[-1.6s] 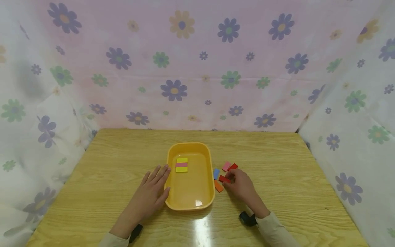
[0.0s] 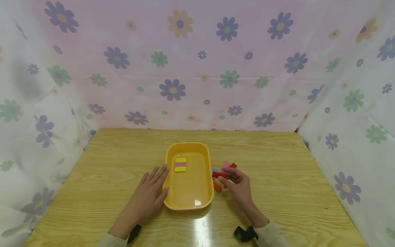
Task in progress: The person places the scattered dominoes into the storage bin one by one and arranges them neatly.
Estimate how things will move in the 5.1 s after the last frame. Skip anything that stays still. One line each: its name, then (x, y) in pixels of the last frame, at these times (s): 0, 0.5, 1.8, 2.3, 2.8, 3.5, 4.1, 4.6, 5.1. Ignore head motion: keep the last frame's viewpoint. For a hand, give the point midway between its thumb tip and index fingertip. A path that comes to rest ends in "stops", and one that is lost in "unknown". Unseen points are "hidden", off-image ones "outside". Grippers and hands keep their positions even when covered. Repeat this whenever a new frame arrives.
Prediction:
red domino: (218, 175) (211, 181) (186, 168) (180, 158) (181, 177) stops
right hand: (217, 173) (211, 179) (186, 164) (177, 152) (180, 169) (182, 165) (182, 163) (181, 165) (183, 161)

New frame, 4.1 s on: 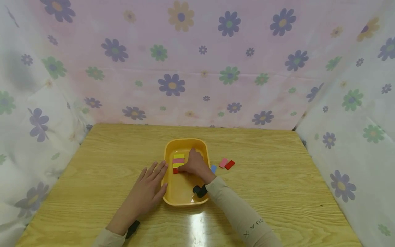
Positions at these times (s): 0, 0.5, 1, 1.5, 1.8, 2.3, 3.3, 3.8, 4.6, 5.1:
right hand: (180, 160) (179, 162) (181, 157) (193, 150) (204, 151) (215, 156) (228, 162) (226, 164) stops

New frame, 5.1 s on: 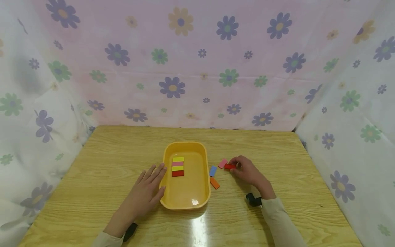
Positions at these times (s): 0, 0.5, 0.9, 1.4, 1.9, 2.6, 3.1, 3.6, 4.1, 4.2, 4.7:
red domino: (230, 167) (229, 166) (225, 167) (222, 171) (219, 172) (213, 174) (204, 174) (194, 167) (183, 161) (181, 159) (178, 150)
right hand: (226, 168) (226, 168) (222, 168) (221, 168) (219, 168) (215, 170) (206, 170) (196, 164) (186, 158) (183, 157) (179, 149)

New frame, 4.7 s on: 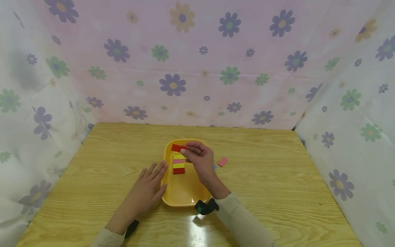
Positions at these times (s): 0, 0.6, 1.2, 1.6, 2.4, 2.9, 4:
red domino: (178, 148) (175, 159) (180, 179) stops
right hand: (180, 147) (173, 155) (178, 172) (179, 170) (178, 163) (184, 149) (216, 153)

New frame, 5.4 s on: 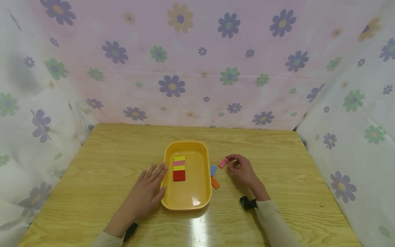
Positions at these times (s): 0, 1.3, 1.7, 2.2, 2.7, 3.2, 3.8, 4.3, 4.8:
pink domino: (223, 163) (224, 164) (224, 165) (222, 165) (223, 166) (219, 171) (216, 171) (203, 174) (185, 175)
right hand: (223, 163) (220, 164) (219, 165) (220, 166) (220, 167) (218, 168) (216, 169) (203, 172) (185, 173)

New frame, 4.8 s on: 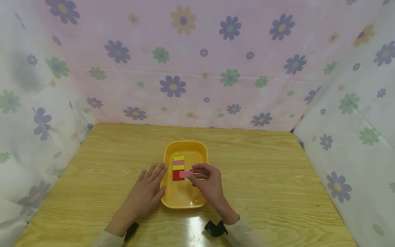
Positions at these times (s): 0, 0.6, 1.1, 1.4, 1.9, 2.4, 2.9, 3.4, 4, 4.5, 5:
pink domino: (186, 174) (179, 185) (180, 185) (180, 184) (178, 183) stops
right hand: (186, 172) (176, 180) (178, 180) (180, 177) (178, 174) (178, 175) (180, 171) (193, 163) (217, 177) (215, 183) (210, 184)

